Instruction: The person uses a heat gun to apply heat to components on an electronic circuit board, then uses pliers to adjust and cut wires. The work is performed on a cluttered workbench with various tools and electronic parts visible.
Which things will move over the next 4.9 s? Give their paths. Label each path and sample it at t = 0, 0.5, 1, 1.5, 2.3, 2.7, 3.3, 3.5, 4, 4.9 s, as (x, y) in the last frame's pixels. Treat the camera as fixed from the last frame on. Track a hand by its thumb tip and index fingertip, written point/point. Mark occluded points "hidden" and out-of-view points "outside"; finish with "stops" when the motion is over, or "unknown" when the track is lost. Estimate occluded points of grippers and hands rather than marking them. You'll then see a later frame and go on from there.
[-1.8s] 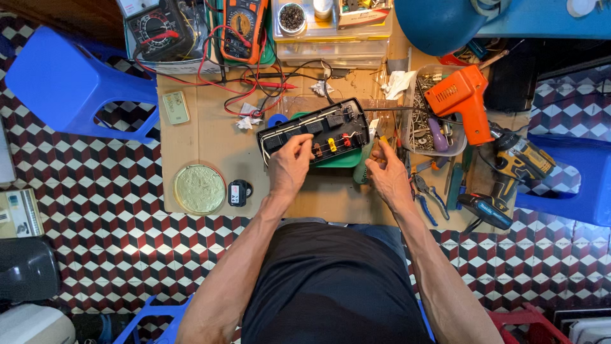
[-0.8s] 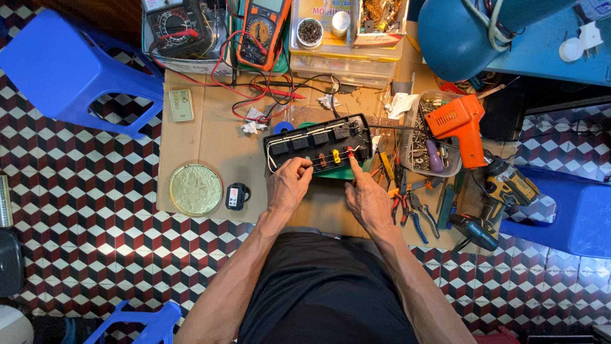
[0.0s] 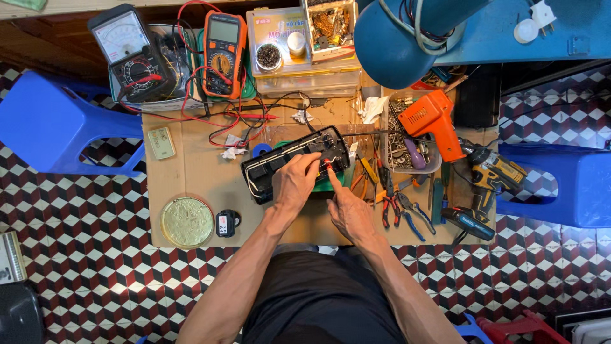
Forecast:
left hand: (316, 162)/(317, 154) (329, 151)/(322, 146) (318, 151)/(314, 143) (316, 150)/(315, 144) (308, 153)/(307, 151) (312, 151)/(310, 148) (312, 150)/(310, 149) (313, 148)/(311, 148) (321, 151)/(319, 145) (317, 146)/(317, 148)

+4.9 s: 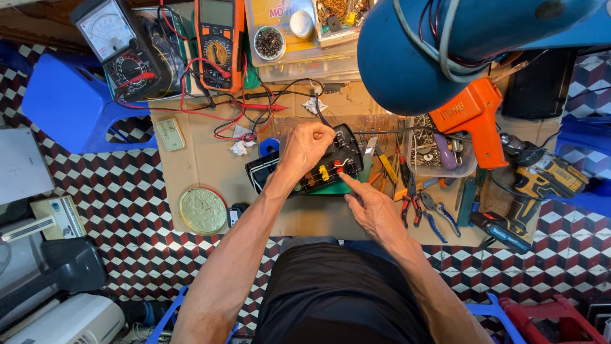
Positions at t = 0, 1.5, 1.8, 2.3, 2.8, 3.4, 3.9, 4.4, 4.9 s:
left hand: (329, 134)/(330, 134) (328, 132)/(327, 128) (330, 133)/(331, 127) (336, 131)/(334, 127) (338, 130)/(337, 126) (335, 129)/(335, 126) (314, 155)/(309, 147) (316, 150)/(313, 146) (321, 146)/(316, 143)
right hand: (347, 198)/(342, 172) (347, 193)/(340, 170) (347, 191)/(341, 168) (351, 190)/(344, 167) (352, 185)/(347, 167) (350, 186)/(342, 170) (348, 193)/(343, 174) stops

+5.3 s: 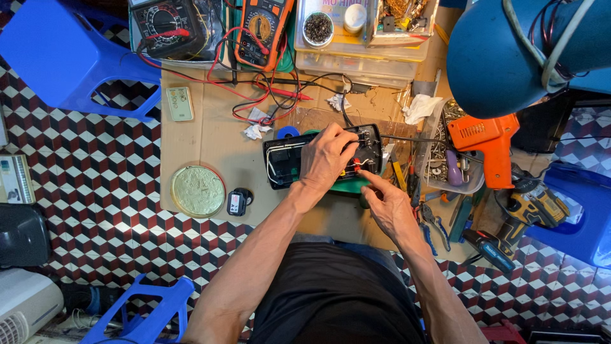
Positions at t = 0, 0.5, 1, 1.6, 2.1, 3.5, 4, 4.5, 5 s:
left hand: (355, 145)/(353, 139) (355, 141)/(350, 138) (352, 151)/(348, 138) (349, 151)/(345, 136) (338, 143)/(333, 139) (335, 157)/(340, 155) (335, 144)/(333, 140) stops

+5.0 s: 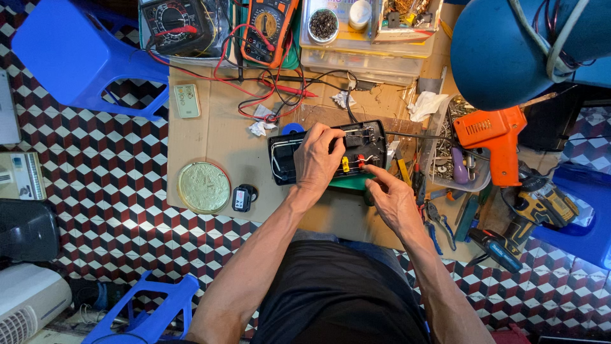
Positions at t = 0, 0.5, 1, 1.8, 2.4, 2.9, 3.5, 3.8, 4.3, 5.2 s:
left hand: (341, 141)/(340, 135) (356, 141)/(355, 136) (357, 143)/(353, 138) (357, 142)/(351, 138) (353, 138)/(346, 145) (356, 146)/(359, 137) (360, 144)/(361, 134) (368, 140)/(363, 131) (359, 164)/(349, 134) (364, 163)/(370, 142)
right hand: (369, 182)/(365, 167) (367, 183)/(364, 168) (369, 179)/(366, 167) (369, 159)/(388, 146) (370, 157)/(387, 144) (370, 159)/(387, 147) (369, 158)/(387, 145) (370, 158)/(387, 145) (373, 148)/(376, 139) (380, 158)/(381, 154)

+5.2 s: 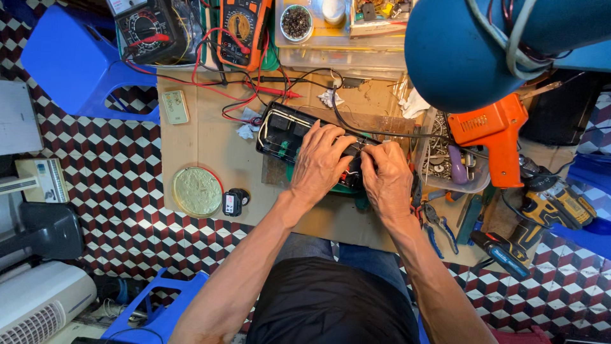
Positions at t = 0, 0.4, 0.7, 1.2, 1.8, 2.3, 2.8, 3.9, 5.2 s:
left hand: (349, 159)/(352, 137) (352, 157)/(350, 145) (354, 155)/(353, 144) (356, 157)/(351, 148) (355, 157)/(351, 147) (347, 155)/(348, 135) (349, 161)/(345, 124) (352, 160)/(347, 127) (359, 156)/(357, 147)
right hand: (364, 153)/(366, 149) (364, 154)/(365, 153) (364, 155)/(365, 154) (364, 152)/(366, 153) (366, 152)/(367, 153) (374, 152)/(368, 156) (364, 152)/(369, 156) (366, 151)/(372, 153) (374, 162)/(378, 158)

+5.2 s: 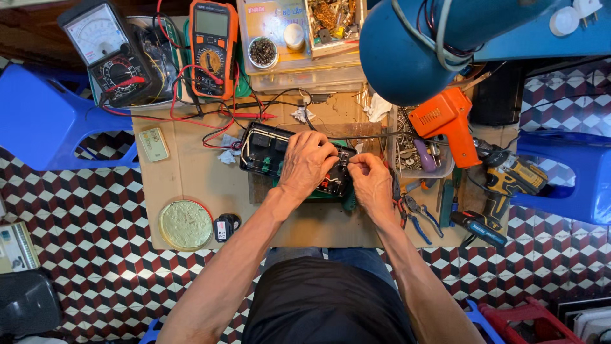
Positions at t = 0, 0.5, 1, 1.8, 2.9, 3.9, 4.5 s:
black plastic switch housing with wiring: (298, 160) (299, 160) (297, 159) (300, 161) (286, 159) stops
red and black needle-nose pliers: (397, 195) (397, 195) (397, 195) (398, 188) (371, 198) (349, 180) (356, 173)
left hand: (337, 160)/(333, 153) (336, 151)/(334, 146) (329, 153)/(323, 149) (311, 164)/(299, 168) (331, 177)/(296, 145) (336, 178)/(298, 141) (338, 180)/(299, 142)
right hand: (350, 165)/(353, 162) (344, 164)/(349, 163) (340, 163)/(346, 161) (388, 191)/(398, 188) (360, 199)/(355, 193) (353, 182)/(345, 194) (356, 175)/(361, 188)

